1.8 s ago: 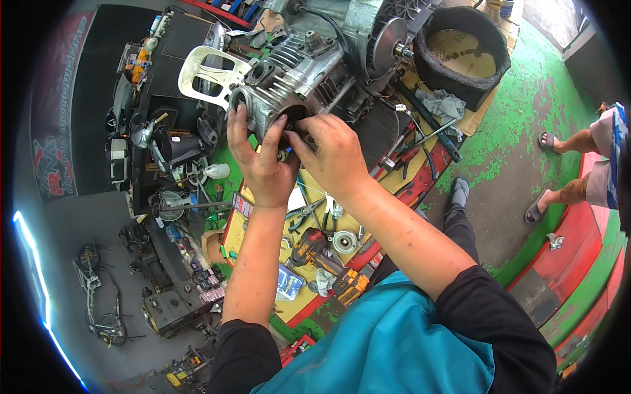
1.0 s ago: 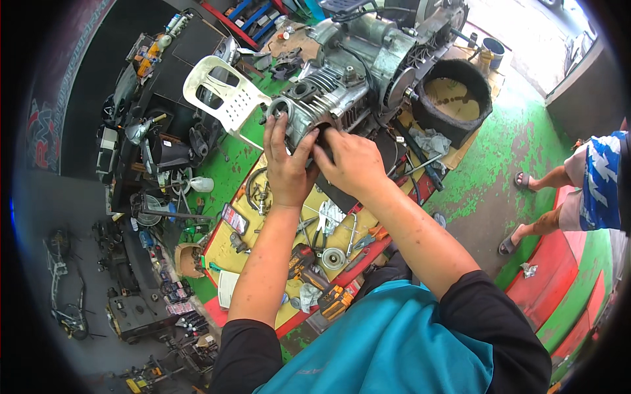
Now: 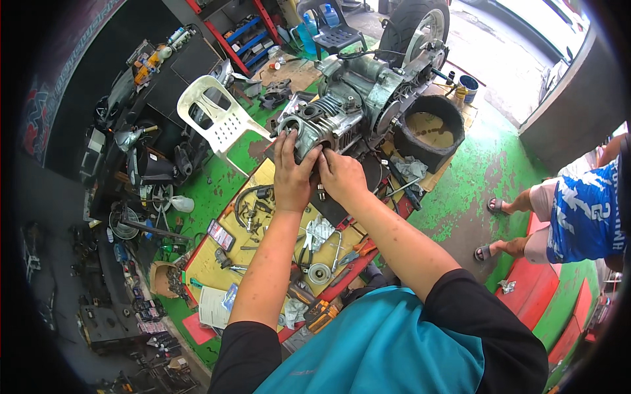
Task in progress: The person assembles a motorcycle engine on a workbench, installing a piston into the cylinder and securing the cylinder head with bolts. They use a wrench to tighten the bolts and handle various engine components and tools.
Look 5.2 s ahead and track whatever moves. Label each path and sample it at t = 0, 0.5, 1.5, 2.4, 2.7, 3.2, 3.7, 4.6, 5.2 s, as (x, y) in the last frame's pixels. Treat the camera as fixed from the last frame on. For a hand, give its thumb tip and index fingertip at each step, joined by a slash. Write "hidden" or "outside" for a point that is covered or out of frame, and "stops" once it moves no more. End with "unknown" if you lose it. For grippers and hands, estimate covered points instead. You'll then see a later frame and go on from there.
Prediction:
chrome L-shaped socket wrench: (338, 250) (338, 250) (338, 250) (338, 250) (382, 236) (351, 182) (345, 180) (335, 183) (339, 179)
right hand: (317, 159)/(325, 160) (318, 159)/(326, 160) (318, 153)/(326, 156) (355, 247)/(347, 244) (393, 235)/(394, 229) (359, 192)/(366, 188) (352, 189)/(358, 187) (338, 180)/(343, 181) (338, 177)/(342, 183)

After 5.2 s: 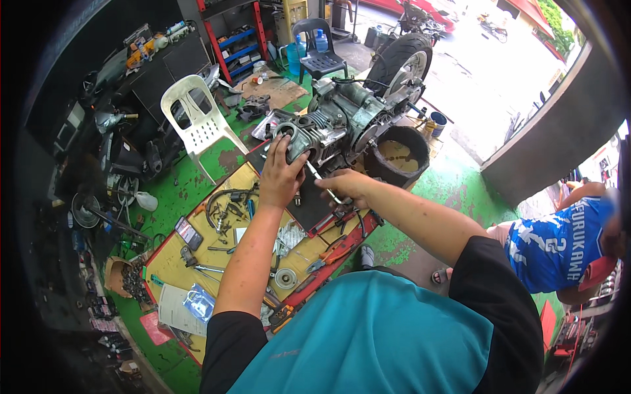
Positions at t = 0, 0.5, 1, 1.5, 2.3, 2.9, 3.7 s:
left hand: (299, 168)/(307, 153) (294, 175)/(303, 157) (288, 183)/(299, 160) (288, 179)/(297, 161) (295, 178)/(303, 160) (289, 176)/(295, 159) (286, 179)/(269, 144)
right hand: (318, 184)/(319, 191) (313, 182)/(309, 192) (306, 193)/(299, 201) (308, 186)/(309, 188) (312, 182)/(313, 195) (307, 186)/(311, 191) (310, 188)/(308, 193)

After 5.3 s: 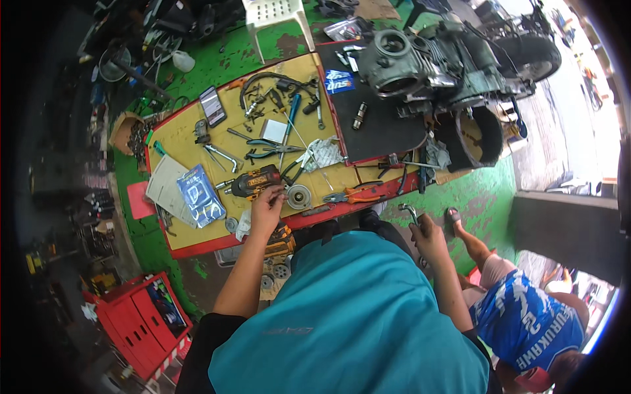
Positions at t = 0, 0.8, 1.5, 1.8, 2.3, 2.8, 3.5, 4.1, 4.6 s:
chrome L-shaped socket wrench: (416, 223) (419, 215) (442, 211) (444, 206) (456, 184) (509, 89) (492, 70) (485, 75) (489, 77)
left hand: (281, 196)/(282, 187) (283, 228)/(269, 213) (277, 230)/(260, 223) (279, 227)/(261, 221) (264, 206)/(249, 199) (290, 82)/(280, 74) (377, 30)/(375, 29) (416, 59)/(417, 57) (403, 44)/(410, 28)
right hand: (412, 227)/(418, 227) (418, 217)/(420, 214) (441, 217)/(440, 209) (446, 212)/(444, 204) (463, 191)/(460, 181) (502, 94)/(504, 84) (489, 74)/(491, 67) (482, 70)/(487, 71) (484, 71)/(489, 73)

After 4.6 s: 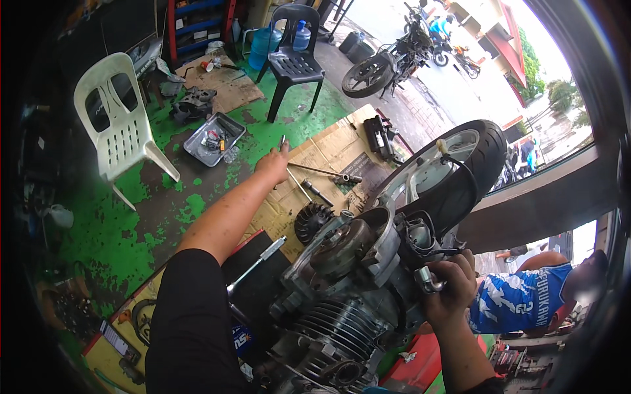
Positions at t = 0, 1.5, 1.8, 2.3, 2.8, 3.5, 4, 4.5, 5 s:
chrome L-shaped socket wrench: (432, 283) (433, 267) (433, 270) (429, 271) (426, 273) (376, 381) (378, 390) outside (370, 391)
long T-handle socket wrench: (320, 171) (233, 209) (250, 196) (279, 173) (291, 181) (255, 141) (255, 148) (267, 159) (260, 150)
left hand: (277, 172)/(280, 141) (193, 118)/(203, 104) (211, 114)/(221, 100) (251, 104)/(253, 99) (259, 94)/(245, 88) (233, 85)/(226, 66) (232, 88)/(225, 64) (238, 94)/(231, 67) (234, 89)/(228, 65)
right hand: (424, 276)/(430, 270) (426, 268)/(431, 264) (425, 270)/(429, 265) (423, 271)/(427, 267) (411, 287)/(427, 266) (386, 392)/(386, 383) outside/(382, 393) outside outside

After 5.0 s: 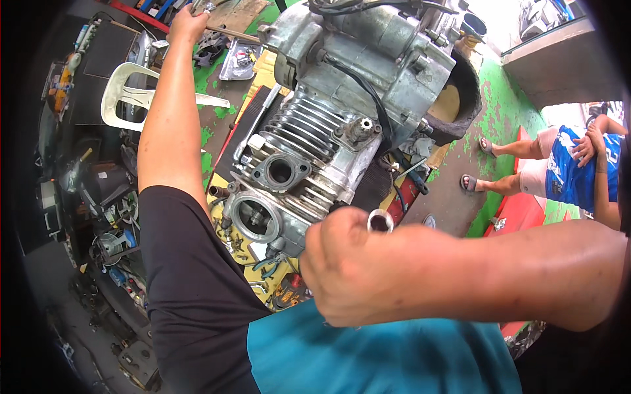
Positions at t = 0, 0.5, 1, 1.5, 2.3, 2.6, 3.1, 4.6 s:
chrome L-shaped socket wrench: (365, 229) (340, 234) (323, 241) (317, 249) (314, 251) (312, 253) (314, 253) (336, 255)
long T-handle socket wrench: (235, 33) (217, 34) hidden hidden hidden hidden hidden hidden
left hand: (203, 13)/(189, 5) (198, 12)/(186, 6) (188, 11)/(179, 7) (186, 16)/(177, 12) (187, 8)/(180, 5) (185, 9)/(179, 7) (182, 12)/(176, 11) (184, 15)/(180, 14)
right hand: (351, 264)/(359, 249) (342, 248)/(337, 224) (321, 250)/(319, 226) (312, 266)/(312, 237) (305, 273)/(321, 253) (305, 274)/(317, 257) (310, 273)/(315, 264) (330, 276)/(346, 253)

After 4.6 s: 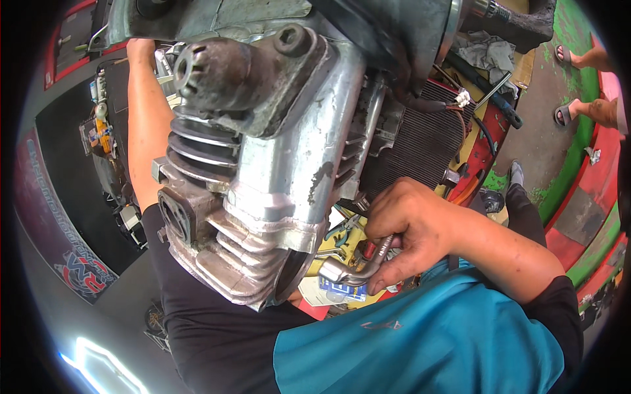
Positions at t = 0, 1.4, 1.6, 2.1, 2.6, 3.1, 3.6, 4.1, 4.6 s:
chrome L-shaped socket wrench: (378, 258) (389, 167) (389, 167) (389, 167) (389, 167) (389, 167) (470, 185) (508, 246) (412, 259)
left hand: (149, 27)/(148, 27) (183, 139)/(175, 139) (227, 195)/(211, 195) (383, 282)/(360, 287) (383, 301)/(362, 302) (418, 250)/(396, 245) (464, 199)/(432, 197) (508, 197)/(478, 191) (408, 269)/(386, 266)
right hand: (368, 289)/(401, 244) (449, 212)/(430, 196) (500, 222)/(492, 212) (576, 173)/(573, 152) (479, 236)/outside (425, 154)/(414, 124) (471, 164)/(456, 140) (538, 275)/(508, 238) (420, 199)/(425, 202)

